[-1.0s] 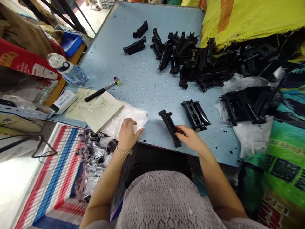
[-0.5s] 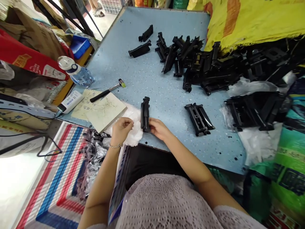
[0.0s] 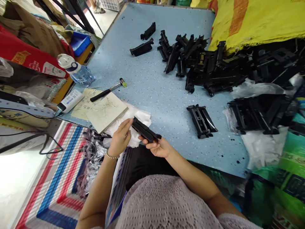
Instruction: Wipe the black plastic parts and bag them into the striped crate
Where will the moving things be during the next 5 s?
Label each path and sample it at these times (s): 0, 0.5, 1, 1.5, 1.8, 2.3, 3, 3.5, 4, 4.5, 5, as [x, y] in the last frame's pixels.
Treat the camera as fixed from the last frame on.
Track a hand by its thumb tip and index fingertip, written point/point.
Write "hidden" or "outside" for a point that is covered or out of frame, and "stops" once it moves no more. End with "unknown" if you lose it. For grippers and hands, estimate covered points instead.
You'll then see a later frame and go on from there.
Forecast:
black plastic part: [146, 130] [151, 129] [106, 168] hidden hidden hidden hidden hidden hidden hidden hidden
black plastic part: [198, 122] [198, 122] [198, 122] [198, 123] [174, 119] [156, 110] [147, 130] [134, 138] hidden hidden hidden
black plastic part: [207, 120] [207, 120] [207, 120] [207, 120] [207, 120] [207, 120] [207, 120] [207, 120] [205, 120] [169, 116] [154, 121]
clear plastic bag: [131, 126] [141, 122] [108, 163] hidden hidden hidden hidden hidden hidden hidden hidden
clear plastic bag: hidden hidden hidden hidden hidden [137, 127] [133, 122] [135, 132] [101, 142] hidden hidden
left hand: [131, 131]/[135, 119] [139, 145]/[146, 136] [111, 170]/[113, 163] unknown
right hand: [148, 137]/[143, 138] [154, 136]/[149, 139] [179, 130]/[174, 123] [193, 112]/[186, 112] [187, 122]/[183, 117] [158, 123]/[152, 116] [153, 137]/[150, 129] [148, 157]/[138, 139] [212, 125]/[213, 122] [171, 123]/[167, 123] [154, 130]/[150, 133]

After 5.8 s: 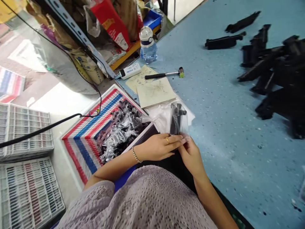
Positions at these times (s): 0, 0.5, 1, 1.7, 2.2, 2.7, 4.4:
black plastic part: [176, 121] [122, 125] hidden hidden hidden hidden hidden
black plastic part: [243, 22] [243, 22] [243, 22] [260, 11] [253, 36] [284, 40] [284, 40]
black plastic part: [224, 42] [224, 42] [224, 42] [224, 42] [206, 66] [206, 104] hidden
bunch of black plastic parts: [271, 64] [271, 64] [271, 64] [271, 64] [268, 67] [255, 92] [272, 87]
clear plastic bag: [177, 119] [123, 125] hidden hidden hidden hidden hidden
left hand: [174, 152]/[186, 146] [133, 129]/[131, 127] [149, 138]/[150, 138] [252, 27]/[251, 13] [239, 54]/[244, 46] [226, 95]/[223, 80] [211, 133]/[204, 116]
right hand: [177, 141]/[176, 133] [175, 140]/[172, 137] [221, 136]/[215, 134] outside [299, 70]/[300, 59] [290, 95]/[284, 84] [208, 150]/[203, 159]

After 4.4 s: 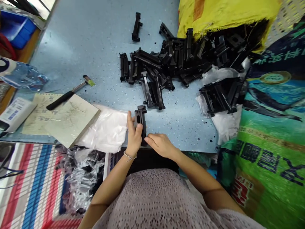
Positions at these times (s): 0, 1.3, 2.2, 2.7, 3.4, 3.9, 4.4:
black plastic part: [141, 124] [182, 131] stops
black plastic part: hidden [137, 125] [142, 127] [145, 128] hidden hidden hidden
black plastic part: [147, 89] [147, 89] [142, 129] [131, 122] [165, 118] stops
black plastic part: hidden hidden hidden hidden [145, 109] [144, 124] [136, 128]
left hand: [140, 124]/[130, 112] [134, 119]/[135, 114] [145, 123]/[145, 117] [134, 116]/[125, 106] [143, 111]/[147, 97] [150, 122]/[143, 114] [138, 119]/[137, 119]
right hand: [147, 138]/[151, 144] [142, 135]/[146, 137] [142, 109]/[148, 111] [153, 107]/[153, 110] [165, 108]/[163, 119] [152, 114]/[155, 116] [148, 116]/[149, 118]

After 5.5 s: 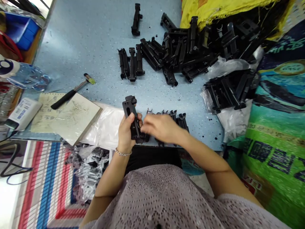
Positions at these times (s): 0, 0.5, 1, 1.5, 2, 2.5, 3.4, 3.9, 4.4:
black plastic part: [182, 126] [185, 121] [193, 112] stops
black plastic part: hidden [175, 119] [180, 110] stops
black plastic part: hidden [154, 112] [154, 112] [154, 112] [154, 112] [154, 112] [154, 112] [147, 110] [130, 121]
black plastic part: [132, 118] [147, 123] [138, 137] [128, 108] [114, 113] [125, 124] [87, 187] hidden hidden
clear plastic bag: hidden hidden hidden [116, 128] [112, 129] [109, 127] [90, 182] hidden hidden
left hand: [137, 113]/[141, 112] [148, 117]/[147, 119] [131, 132]/[137, 139] [115, 128]/[110, 129] [113, 128]/[107, 128] [98, 130]/[102, 117] [93, 186]/[89, 188] [105, 154]/[106, 156] [112, 129]/[111, 129]
right hand: [139, 121]/[145, 124] [175, 122]/[177, 112] [153, 135]/[145, 129] [131, 117]/[128, 120] [120, 119]/[118, 124] [129, 130]/[126, 138] [148, 127]/[144, 124] [158, 116]/[156, 112] [135, 129]/[131, 126]

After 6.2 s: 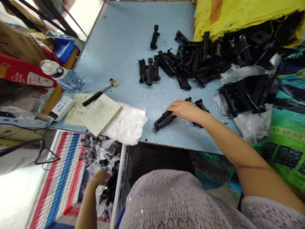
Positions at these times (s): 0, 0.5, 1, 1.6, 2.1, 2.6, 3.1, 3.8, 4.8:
black plastic part: [194, 112] [194, 112] [194, 112] [194, 112] [194, 112] [177, 109] [156, 106] [143, 113] [137, 123]
black plastic part: [165, 120] [163, 106] [141, 107] [137, 123] [105, 173] hidden hidden hidden hidden
clear plastic bag: hidden [134, 124] [131, 127] [134, 120] [106, 170] hidden hidden hidden hidden
left hand: [118, 163]/[116, 165] [137, 123]/[136, 125] [126, 125]/[129, 125] [135, 139]/[142, 124] [109, 171]/[106, 176] [118, 148]/[117, 156] [135, 121]/[135, 124] [124, 125]/[129, 119] [142, 140]/[150, 130]
right hand: [172, 112]/[167, 112] [162, 117]/[158, 118] [142, 116]/[141, 119] [140, 130]/[139, 135] [178, 118]/[169, 114] unknown

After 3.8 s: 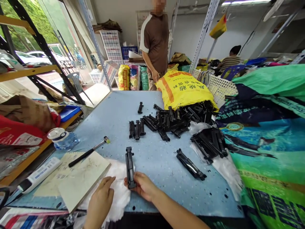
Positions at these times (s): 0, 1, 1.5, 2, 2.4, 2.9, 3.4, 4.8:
black plastic part: [191, 165] [191, 165] [186, 160] [161, 167] [158, 171] [130, 165] [125, 168] [128, 181]
black plastic part: [130, 168] [124, 182] hidden hidden hidden hidden hidden hidden
clear plastic bag: [117, 184] [123, 180] hidden hidden hidden hidden hidden hidden
clear plastic bag: hidden hidden hidden hidden [121, 182] [116, 185] [115, 185] [124, 178]
left hand: [109, 186]/[116, 178] [128, 207]/[136, 188] unknown
right hand: [131, 174]/[130, 177] [132, 192]/[130, 193] [178, 157]/[178, 154] [171, 173]/[168, 173] [164, 171]/[163, 170] [131, 172]/[129, 174] [127, 176]/[126, 176] [134, 189]/[134, 195]

